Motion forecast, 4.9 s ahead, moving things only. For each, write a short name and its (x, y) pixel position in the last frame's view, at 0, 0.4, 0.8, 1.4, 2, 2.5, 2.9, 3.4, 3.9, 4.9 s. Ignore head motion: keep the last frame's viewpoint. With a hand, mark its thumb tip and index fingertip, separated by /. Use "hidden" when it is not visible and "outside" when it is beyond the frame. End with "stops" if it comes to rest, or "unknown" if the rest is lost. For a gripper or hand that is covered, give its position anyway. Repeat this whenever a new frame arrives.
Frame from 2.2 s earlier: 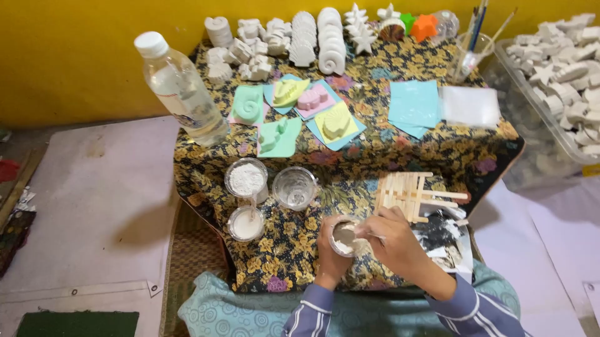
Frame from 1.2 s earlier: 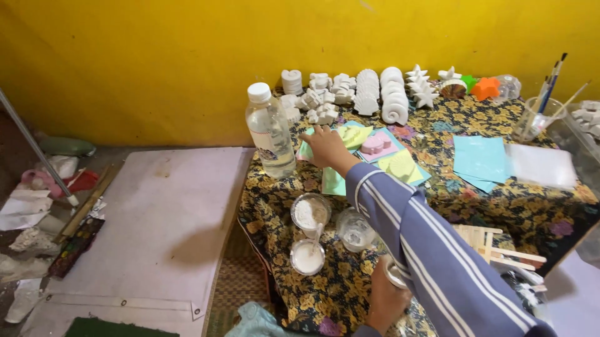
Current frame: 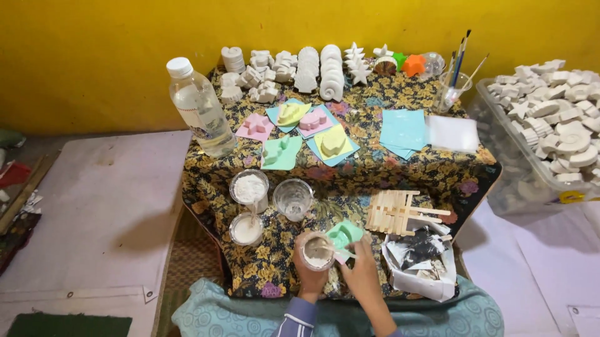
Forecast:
small clear cup of plaster paste: (317, 251) (317, 247) (331, 245) (350, 243) (339, 234) (336, 229) (330, 229) (320, 228) (293, 242) (303, 243)
small clear plastic spoon: (337, 251) (330, 249) hidden hidden (352, 239) (357, 235) (357, 236) (354, 225) (354, 227) (348, 236)
left hand: (333, 247)/(317, 235) (331, 241)/(315, 229) (338, 239)/(330, 228) (353, 239)/(348, 228) (346, 233)/(338, 219) (330, 230)/(331, 214) (320, 231)/(324, 216) (315, 237)/(313, 220) (315, 240)/(303, 228) (320, 246)/(311, 230)
right hand: (341, 261)/(346, 251) (332, 260)/(327, 252) (336, 246)/(333, 243) (353, 250)/(348, 245) (347, 240)/(341, 233) (357, 229)/(352, 234) (359, 231)/(355, 232) (362, 220)/(360, 224) (360, 225)/(357, 228) (355, 241)/(346, 236)

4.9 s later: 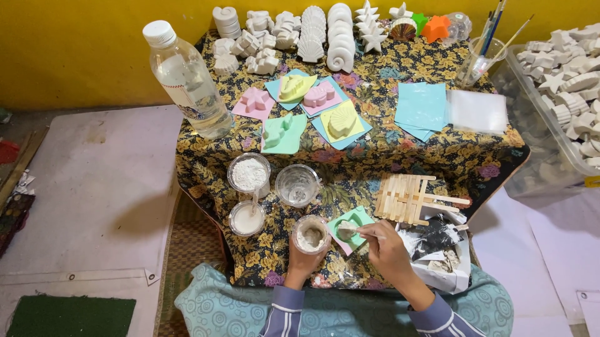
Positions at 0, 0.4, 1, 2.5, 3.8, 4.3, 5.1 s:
small clear cup of plaster paste: (311, 235) (315, 237) (317, 242) (331, 223) (315, 234) (314, 242) (325, 247)
small clear plastic spoon: (361, 231) (360, 230) (349, 242) (362, 231) (364, 229) (371, 223) (330, 253)
right hand: (367, 236)/(359, 231) (371, 237)/(362, 230) (368, 254)/(362, 250) (375, 233)/(370, 228) (380, 234)/(371, 229) (381, 230)/(372, 222) (330, 266)/(334, 261)

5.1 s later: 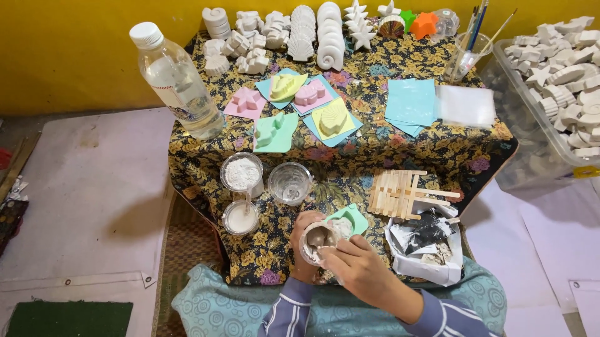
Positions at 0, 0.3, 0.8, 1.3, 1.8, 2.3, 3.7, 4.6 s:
small clear cup of plaster paste: (319, 242) (330, 242) (338, 231) (331, 234) (309, 223) (313, 228) (320, 228) (321, 248)
small clear plastic spoon: (323, 248) (342, 243) (366, 236) (363, 228) (366, 224) (358, 232) (363, 225) (329, 245)
left hand: (327, 227)/(321, 220) (339, 230)/(329, 218) (329, 227)/(333, 214) (322, 241)/(332, 220) (320, 235)/(310, 213) (327, 239)/(313, 219) (329, 236)/(314, 219) (328, 235)/(317, 223)
right hand: (323, 260)/(328, 256) (340, 246)/(341, 253) (364, 232)/(362, 240) (361, 226)/(363, 233) (384, 222)/(382, 229) (366, 236)/(359, 235) (374, 230)/(364, 222) (327, 255)/(331, 254)

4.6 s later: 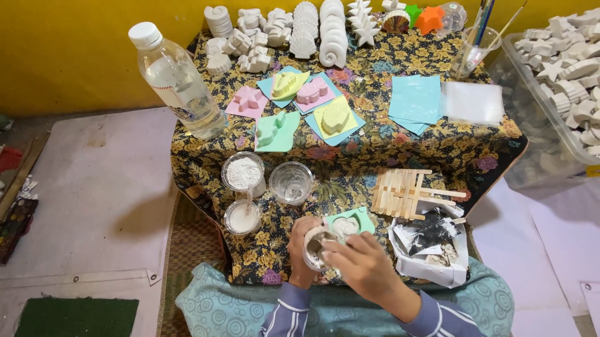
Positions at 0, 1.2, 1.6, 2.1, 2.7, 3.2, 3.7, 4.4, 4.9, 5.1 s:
small clear cup of plaster paste: (321, 248) (308, 228) (312, 229) (314, 231) (321, 232) (323, 233) (324, 232) (324, 231) (323, 231) (318, 229)
small clear plastic spoon: (328, 245) (362, 228) (364, 226) (365, 227) (367, 236) (368, 237) (367, 234) (369, 235) (369, 233) (379, 228)
left hand: (328, 235)/(317, 223) (316, 234)/(301, 218) (315, 234)/(303, 218) (322, 239)/(308, 220) (326, 239)/(317, 220) (330, 240)/(318, 221) (329, 241)/(318, 220) (329, 243)/(318, 219) (331, 242)/(318, 219) (335, 243)/(308, 217)
right hand: (326, 256)/(330, 255) (378, 241)/(369, 231) (382, 239)/(372, 231) (382, 242)/(376, 237) (378, 245)/(376, 245) (367, 252)/(368, 248) (368, 251)/(370, 246) (371, 251)/(372, 246) (374, 252)/(376, 247) (388, 241)/(394, 242)

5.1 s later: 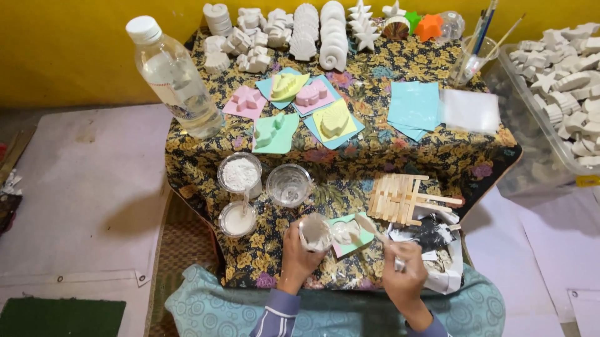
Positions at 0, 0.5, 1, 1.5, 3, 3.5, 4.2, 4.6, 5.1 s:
small clear cup of plaster paste: (315, 233) (287, 228) (275, 220) stops
left hand: (332, 248)/(305, 221) (304, 238)/(278, 216) (294, 251)/(258, 239) (324, 239)/(322, 221) (320, 230)/(324, 234) (323, 222)/(328, 228) (321, 221)/(329, 225) (322, 227)/(326, 232) (321, 228)/(321, 224)
right hand: (386, 247)/(392, 248) (340, 235)/(356, 205) (367, 247)/(375, 235) (359, 237)/(354, 231) (355, 236)/(358, 245) (361, 237)/(365, 245) (358, 238)/(366, 249) (356, 241)/(364, 253) (362, 237)/(364, 237)

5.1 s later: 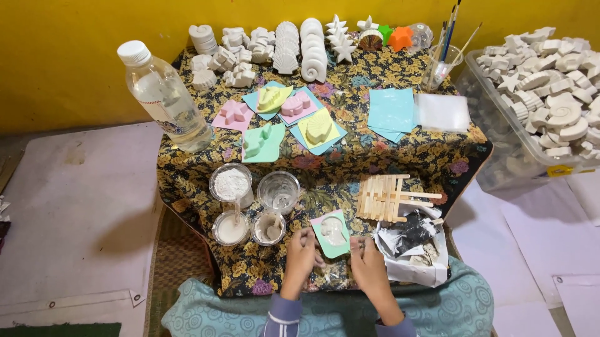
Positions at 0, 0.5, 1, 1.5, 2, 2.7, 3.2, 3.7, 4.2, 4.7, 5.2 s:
green spiral shell silicone mold: (332, 233) (335, 224) (329, 230) (323, 230) (326, 219) (321, 227) (329, 227) (327, 220) (327, 228) stops
left hand: (313, 233)/(313, 229) (321, 232)/(316, 215) (316, 233)/(316, 224) (314, 235)/(294, 222) (306, 233)/(300, 214) (304, 236)/(305, 229) (312, 239)/(313, 230) (308, 232)/(309, 224) (306, 233)/(305, 229) (318, 229)/(321, 233) (311, 237)/(317, 241)
right hand: (352, 238)/(354, 239) (350, 231)/(350, 229) (342, 223)/(339, 224) (351, 223)/(359, 212) (348, 225)/(347, 225) (340, 233)/(338, 221) (348, 233)/(351, 221) (349, 231)/(351, 221) (344, 239)/(343, 239) (346, 232)/(344, 236) (347, 230)/(344, 236)

